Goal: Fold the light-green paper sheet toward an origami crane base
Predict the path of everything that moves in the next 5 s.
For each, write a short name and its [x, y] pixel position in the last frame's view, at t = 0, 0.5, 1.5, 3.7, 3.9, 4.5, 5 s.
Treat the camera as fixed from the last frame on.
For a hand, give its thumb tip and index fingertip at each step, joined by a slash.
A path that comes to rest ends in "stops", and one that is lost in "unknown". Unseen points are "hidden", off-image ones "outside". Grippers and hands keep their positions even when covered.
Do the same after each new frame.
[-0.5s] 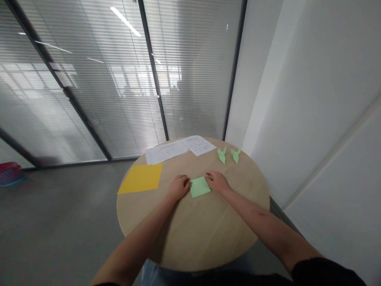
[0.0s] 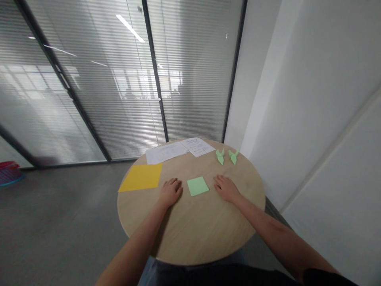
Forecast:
left hand: [181, 187]/[181, 183] [180, 188]/[181, 183] [181, 193]/[181, 185] [178, 186]/[176, 181] [179, 186]/[176, 181] [194, 189]/[196, 183] [193, 190]/[196, 179]
right hand: [215, 185]/[213, 178] [216, 187]/[215, 179] [217, 191]/[215, 182] [215, 186]/[213, 179] [215, 186]/[214, 179] [216, 182]/[213, 177] [202, 183]/[202, 182]

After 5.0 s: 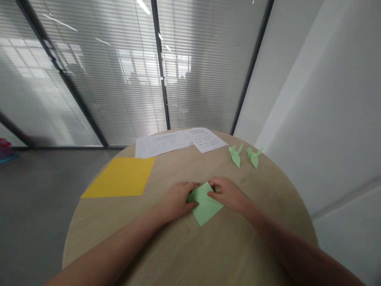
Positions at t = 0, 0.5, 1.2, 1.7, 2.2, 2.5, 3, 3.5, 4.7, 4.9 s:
light-green folded paper square: [205, 203] [206, 205] [206, 208] [205, 217] [204, 215] [203, 219] [213, 213] stops
left hand: [194, 204]/[200, 187] [195, 206]/[197, 198] [199, 210]/[201, 205] [197, 222]/[203, 203] [195, 212]/[191, 213] [196, 223]/[194, 226] [203, 234]/[213, 231] [203, 241]/[218, 240] [204, 243]/[221, 232] [204, 243]/[221, 231]
right hand: [208, 194]/[208, 191] [212, 194]/[211, 191] [209, 203]/[206, 205] [215, 208]/[208, 212] [211, 213]/[202, 198] [210, 218]/[204, 209] [214, 215]/[217, 210] [215, 215]/[214, 210] [218, 205]/[206, 195] [220, 203]/[206, 194]

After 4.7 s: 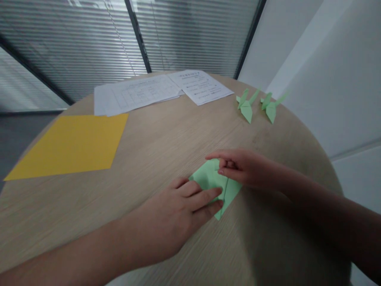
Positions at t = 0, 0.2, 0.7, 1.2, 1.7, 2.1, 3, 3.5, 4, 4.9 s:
left hand: [204, 221]/[226, 206] [203, 221]/[226, 205] [200, 217]/[225, 204] [201, 216]/[225, 204] [199, 215]/[228, 202] [198, 217]/[225, 204] [198, 216]/[224, 205] [199, 217]/[224, 210] [197, 217]/[222, 219] [199, 217]/[225, 215]

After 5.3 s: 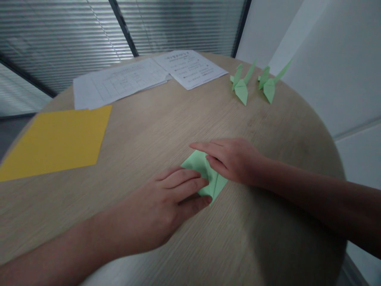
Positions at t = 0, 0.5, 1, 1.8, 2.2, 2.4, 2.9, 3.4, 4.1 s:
left hand: [195, 208]/[213, 201] [192, 206]/[220, 198] [193, 207]/[219, 200] [192, 208]/[220, 204] stops
right hand: [208, 157]/[190, 146] [210, 157]/[188, 143] [209, 156]/[189, 142] [209, 157]/[189, 143] [210, 155]/[191, 140] [210, 155]/[191, 140] [210, 155]/[194, 136] [219, 161]/[203, 130] [217, 162]/[220, 163]

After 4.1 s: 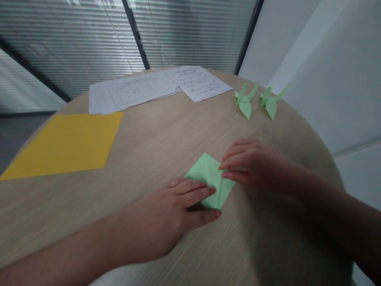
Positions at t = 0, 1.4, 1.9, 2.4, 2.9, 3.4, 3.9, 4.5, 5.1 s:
light-green folded paper square: [210, 180] [202, 193] [202, 192] [203, 191] [204, 181] [212, 182] [209, 182] [210, 178] [210, 184]
left hand: [195, 219]/[221, 216] [195, 194]/[201, 190] [197, 188]/[197, 190] [199, 188]/[198, 190] [195, 191]/[199, 182] [198, 201]/[202, 196] [198, 209]/[198, 209] [209, 222]/[217, 212] [205, 195]/[218, 194]
right hand: [222, 173]/[224, 174] [213, 186]/[212, 190] [236, 196]/[236, 211] [260, 195]/[266, 211] [228, 178]/[229, 181] [211, 176]/[201, 174] [207, 176]/[201, 167] [208, 170]/[205, 140] [219, 186]/[222, 185]

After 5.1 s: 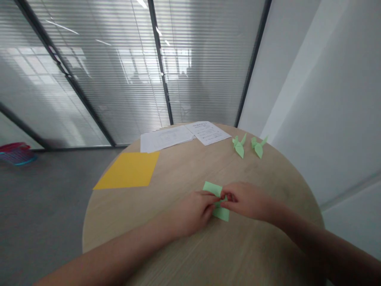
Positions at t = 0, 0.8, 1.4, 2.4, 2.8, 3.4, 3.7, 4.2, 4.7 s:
light-green folded paper square: [217, 201] [214, 194] [214, 195] [215, 196] [215, 198] [221, 209] stops
left hand: [213, 207]/[222, 208] [201, 210]/[208, 209] [202, 205]/[206, 203] [209, 203]/[208, 207] [204, 204]/[213, 196] [200, 214]/[214, 214] [195, 216]/[219, 212] [195, 216]/[219, 217] [193, 217]/[220, 213]
right hand: [224, 203]/[226, 204] [222, 188]/[217, 193] [214, 213]/[212, 204] [215, 203]/[217, 203] [218, 200]/[223, 206] [223, 207]/[221, 204] [224, 206]/[225, 207] [222, 209]/[225, 209] [222, 207]/[222, 208]

